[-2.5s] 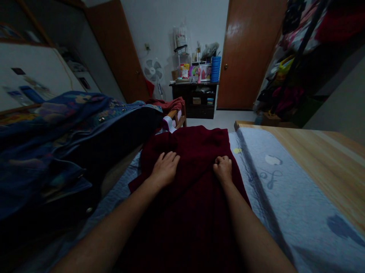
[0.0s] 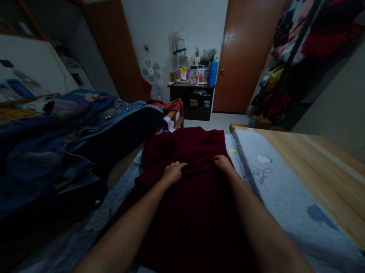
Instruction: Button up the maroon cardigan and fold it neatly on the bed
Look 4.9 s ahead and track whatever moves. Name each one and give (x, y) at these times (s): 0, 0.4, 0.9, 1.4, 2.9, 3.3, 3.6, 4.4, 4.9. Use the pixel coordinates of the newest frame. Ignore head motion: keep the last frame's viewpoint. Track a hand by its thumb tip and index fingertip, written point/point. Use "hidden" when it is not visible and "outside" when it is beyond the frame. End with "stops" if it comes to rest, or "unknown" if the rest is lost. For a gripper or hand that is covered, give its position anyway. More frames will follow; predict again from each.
left hand: (179, 172)/(187, 165) (181, 172)/(187, 165) (178, 181)/(186, 166) (163, 179)/(172, 167) (164, 171)/(166, 167) (165, 172)/(166, 175) (162, 171)/(160, 166) (155, 170)/(156, 169) (154, 160)/(155, 165)
right hand: (217, 162)/(211, 163) (218, 168)/(215, 157) (210, 171)/(211, 162) (201, 176)/(197, 167) (185, 176)/(183, 167) (183, 174)/(182, 174) (186, 178)/(184, 175) (173, 180)/(174, 181) (172, 182)/(176, 183)

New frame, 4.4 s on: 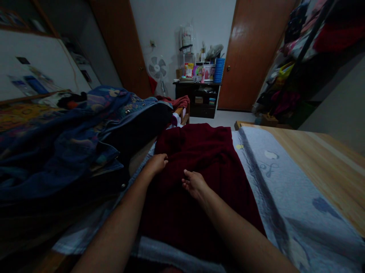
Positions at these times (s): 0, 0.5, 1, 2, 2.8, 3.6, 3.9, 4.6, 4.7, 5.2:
maroon cardigan: (198, 187) (198, 186) (197, 186) (192, 182) (193, 169) (192, 164) stops
left hand: (167, 161)/(168, 161) (167, 153)/(168, 157) (171, 152)/(169, 153) (204, 168)/(202, 163) (212, 168)/(206, 158) (215, 166)/(220, 155) (215, 168)/(221, 158) (215, 168)/(215, 155) stops
right hand: (185, 171)/(186, 172) (184, 172)/(187, 174) (192, 168)/(194, 168) (212, 155)/(213, 156) (214, 137)/(218, 133) (225, 132)/(222, 129) (225, 129)/(227, 129) (218, 135)/(224, 128) stops

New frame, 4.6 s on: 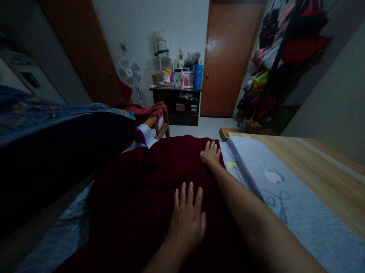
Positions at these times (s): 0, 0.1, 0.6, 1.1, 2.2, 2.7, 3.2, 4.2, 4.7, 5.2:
maroon cardigan: (164, 209) (165, 210) (165, 210) (165, 210) (166, 213) (167, 213) (167, 214) (170, 222) (168, 216) (168, 213)
left hand: (202, 212)/(201, 188) (203, 212)/(202, 189) (202, 214)/(202, 190) (202, 211)/(199, 191) (185, 221)/(191, 205) outside unknown
right hand: (202, 151)/(209, 141) (203, 151)/(209, 142) (203, 151)/(209, 141) (203, 151)/(211, 141) (207, 149)/(207, 146) (209, 144)/(207, 149) (206, 148)/(204, 147) (209, 151)/(208, 152) (210, 150)/(209, 151) (206, 148)/(206, 150)

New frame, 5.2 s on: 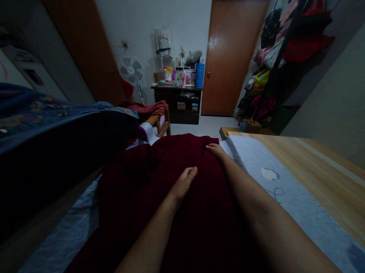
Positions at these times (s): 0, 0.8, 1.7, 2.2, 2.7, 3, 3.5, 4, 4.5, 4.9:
maroon cardigan: (169, 206) (169, 207) (170, 207) (168, 209) (169, 209) (169, 208) (169, 211) (169, 211) (171, 230) (168, 257)
left hand: (196, 169)/(198, 171) (196, 181)/(196, 176) (197, 182)/(198, 166) (196, 183)/(195, 167) (203, 193)/(212, 175) (213, 191)/(208, 175) (219, 197)/(208, 175) (222, 203)/(210, 176) (215, 199)/(208, 175) (199, 201)/(189, 178)
right hand: (206, 147)/(205, 149) (209, 144)/(207, 145) (207, 146)/(206, 145) (206, 149)/(208, 151) (207, 151)/(207, 150) (207, 151)/(206, 147) (203, 153)/(203, 146) (205, 156)/(204, 149) (218, 185)/(215, 174) (227, 221)/(230, 197)

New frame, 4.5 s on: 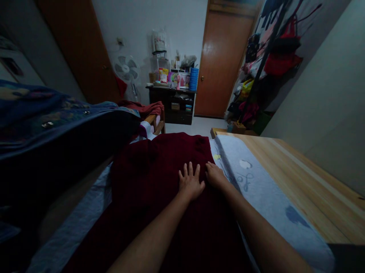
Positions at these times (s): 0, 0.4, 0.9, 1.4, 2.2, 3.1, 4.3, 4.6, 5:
maroon cardigan: (169, 204) (168, 219) (172, 231) (173, 230) (176, 240) (171, 234) (172, 238) (170, 233) (171, 235)
left hand: (204, 182)/(199, 165) (191, 183)/(184, 167) (188, 189)/(188, 183) (192, 188)/(183, 178) outside/(214, 247) (205, 231)/(195, 204) (222, 230)/(223, 210) (224, 215)/(230, 207) (225, 208)/(226, 205)
right hand: (206, 172)/(205, 165) (211, 195)/(214, 179) (225, 224)/(222, 204) (234, 243)/(232, 215) (242, 266)/(235, 234) (225, 258)/(220, 229) (240, 232)/(232, 212) (227, 227)/(227, 201) (223, 239)/(224, 210)

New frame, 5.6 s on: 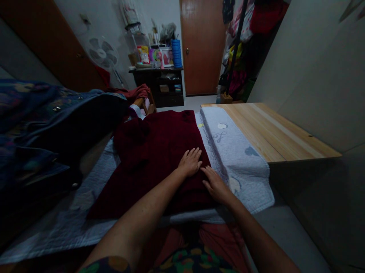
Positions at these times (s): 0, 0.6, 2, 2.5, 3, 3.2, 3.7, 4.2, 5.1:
left hand: (201, 162)/(202, 152) (201, 189)/(200, 170) (194, 198)/(196, 181) (193, 200)/(199, 184) (190, 200)/(196, 187) (190, 201)/(195, 188) (183, 165)/(187, 168) (185, 151)/(180, 142) (181, 152)/(177, 144)
right hand: (205, 181)/(200, 168) (208, 177)/(200, 171) (202, 185)/(197, 174) (179, 166)/(177, 155) (177, 165)/(177, 153) (175, 156)/(176, 145) (176, 143)/(180, 132) (179, 138)/(179, 130) (177, 141)/(179, 133)

